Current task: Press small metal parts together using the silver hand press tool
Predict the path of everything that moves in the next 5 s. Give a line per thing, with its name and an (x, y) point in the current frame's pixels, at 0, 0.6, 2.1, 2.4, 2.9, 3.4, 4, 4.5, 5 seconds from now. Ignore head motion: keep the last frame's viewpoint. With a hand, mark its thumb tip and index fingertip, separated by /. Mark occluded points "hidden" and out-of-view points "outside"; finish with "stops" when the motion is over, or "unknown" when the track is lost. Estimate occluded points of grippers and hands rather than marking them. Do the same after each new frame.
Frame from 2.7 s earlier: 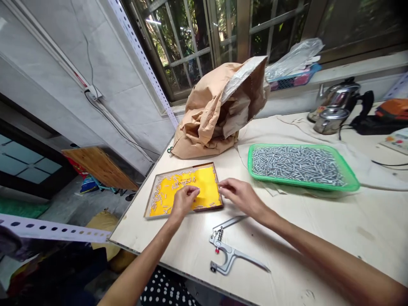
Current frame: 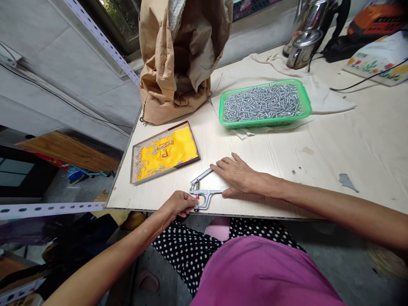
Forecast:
silver hand press tool: (207, 192) (208, 192) (198, 187) (199, 189) (198, 176) (205, 190) stops
left hand: (204, 203)/(196, 206) (209, 197)/(207, 190) (230, 198)/(228, 181) (238, 208)/(231, 187) (238, 211)/(230, 195) (184, 167)/(187, 162) (167, 143)/(169, 144) (171, 148)/(171, 151) (158, 148)/(156, 153)
right hand: (222, 194)/(211, 169) (224, 192)/(215, 180) (221, 172)/(220, 165) (214, 160)/(214, 158) (193, 198)/(194, 199) (195, 113)/(190, 114) (212, 128)/(211, 132) (168, 146)/(172, 149) (161, 143)/(164, 148)

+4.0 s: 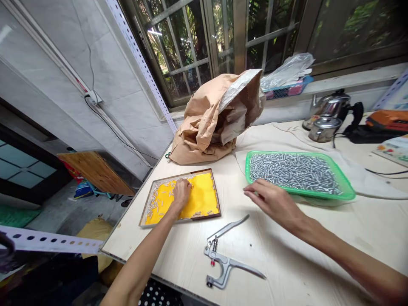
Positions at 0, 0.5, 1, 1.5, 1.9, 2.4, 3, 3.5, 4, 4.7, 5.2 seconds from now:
small metal part: hidden hidden hidden hidden (214, 271) (214, 272) (213, 277) (216, 280) (217, 286) stops
left hand: (190, 186)/(191, 188) (197, 197)/(195, 199) (185, 194)/(182, 199) (203, 255)/(197, 255) (218, 272)/(211, 273) (222, 275)/(213, 276) (222, 281)/(212, 280) (225, 288)/(211, 287) (227, 292)/(212, 292) (227, 292)/(213, 291) (222, 287)/(211, 293)
right hand: (248, 191)/(244, 193) (194, 194)/(197, 198) (189, 189)/(190, 195) (232, 249)/(232, 249) (249, 266)/(248, 273) (250, 266)/(250, 276) (251, 268)/(250, 278) (252, 268)/(250, 280) (250, 285)/(234, 232) (251, 286)/(238, 238) (251, 280)/(238, 245)

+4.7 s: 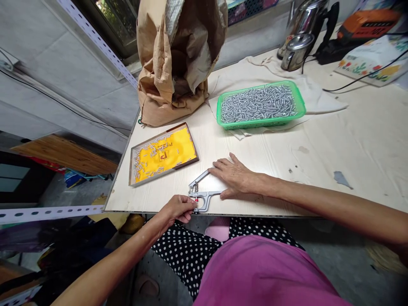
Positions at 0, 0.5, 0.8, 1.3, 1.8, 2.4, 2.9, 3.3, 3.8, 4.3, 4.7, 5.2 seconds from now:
silver hand press tool: (206, 194) (206, 193) (209, 193) (217, 185) (218, 178) (199, 188) (199, 174) (203, 190) stops
left hand: (203, 205)/(195, 208) (200, 204)/(194, 210) (211, 198)/(209, 184) (222, 191)/(219, 179) (219, 181)/(216, 176) (234, 204)/(230, 189) (207, 212)/(213, 206) (173, 150)/(172, 155) (180, 160)/(181, 164) (194, 193)/(193, 197) (196, 193)/(192, 200) (198, 199)/(191, 204)
right hand: (222, 198)/(210, 172) (221, 194)/(210, 176) (220, 195)/(209, 174) (225, 189)/(225, 181) (221, 179)/(222, 174) (213, 162)/(213, 161) (189, 196)/(190, 195) (219, 101)/(215, 104) (215, 193)/(217, 189) (219, 190)/(219, 191) stops

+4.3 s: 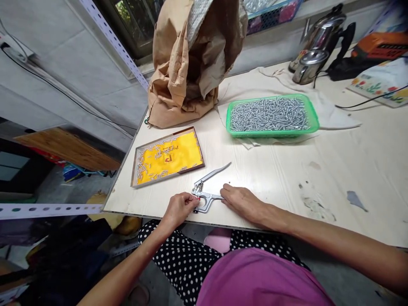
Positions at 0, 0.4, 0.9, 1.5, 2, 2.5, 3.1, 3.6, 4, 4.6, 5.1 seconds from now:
silver hand press tool: (208, 196) (208, 196) (208, 197) (208, 202) (215, 198) (222, 193) (222, 187) (217, 187) (212, 189) (215, 189) (211, 195)
small metal part: (199, 201) (198, 202) (199, 206) (199, 212) hidden hidden hidden hidden hidden hidden hidden
left hand: (199, 200)/(197, 204) (201, 200)/(196, 207) (203, 207)/(195, 211) (206, 212)/(197, 216) (218, 207)/(219, 188) (227, 199)/(224, 189) (225, 192)/(222, 190) (223, 202)/(221, 192) (295, 293)/(294, 271) outside/(309, 305) (303, 303)/(298, 288)
right hand: (225, 199)/(224, 200) (226, 198)/(225, 200) (225, 200)/(224, 200) (225, 205)/(219, 179) (227, 206)/(224, 189) (230, 196)/(231, 191) (227, 190)/(228, 187) (228, 199)/(228, 185) (234, 186)/(229, 179) (233, 184)/(231, 178) (231, 184)/(228, 181)

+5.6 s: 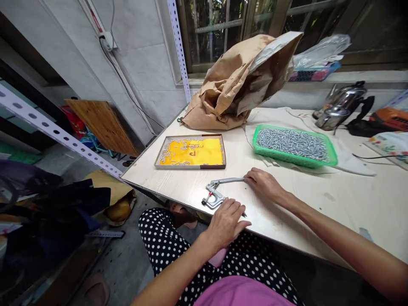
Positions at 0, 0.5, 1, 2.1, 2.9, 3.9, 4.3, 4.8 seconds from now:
silver hand press tool: (217, 195) (217, 193) (218, 195) (219, 195) (221, 194) (222, 196) (222, 195) (234, 191)
left hand: (250, 224)/(246, 208) (249, 229)/(244, 212) (198, 164)/(203, 162) (196, 148)/(196, 151) (214, 194)/(210, 199) (216, 198)/(207, 204) (213, 195)/(208, 199) (235, 201)/(240, 185)
right hand: (247, 179)/(246, 182) (206, 198)/(208, 200) (280, 121)/(279, 125) (233, 204)/(232, 205) (236, 199)/(235, 203) (236, 203)/(232, 176) (238, 200)/(233, 183) (241, 208)/(240, 186)

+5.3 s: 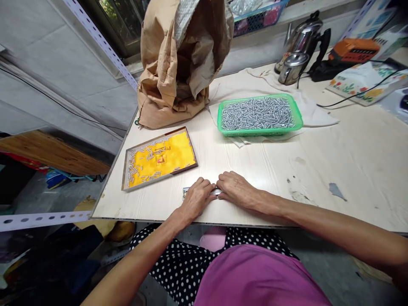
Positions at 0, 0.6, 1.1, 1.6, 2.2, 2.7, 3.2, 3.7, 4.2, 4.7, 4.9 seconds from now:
silver hand press tool: (214, 190) (198, 191) (193, 198) (194, 195) (200, 198) stops
left hand: (219, 194)/(216, 191) (220, 201)/(218, 186) (232, 217)/(226, 199) (233, 218)/(226, 205) (171, 168)/(174, 171) (171, 160)/(174, 161) (184, 198)/(187, 198) (182, 204)/(185, 206) (180, 204)/(186, 204) (188, 200)/(189, 204) (191, 200)/(189, 204)
right hand: (217, 193)/(221, 191) (217, 185)/(217, 177) (196, 192)/(197, 192) (187, 214)/(191, 217) (244, 93)/(241, 92) (204, 142)/(202, 145) (217, 200)/(218, 200) (219, 198)/(218, 200) stops

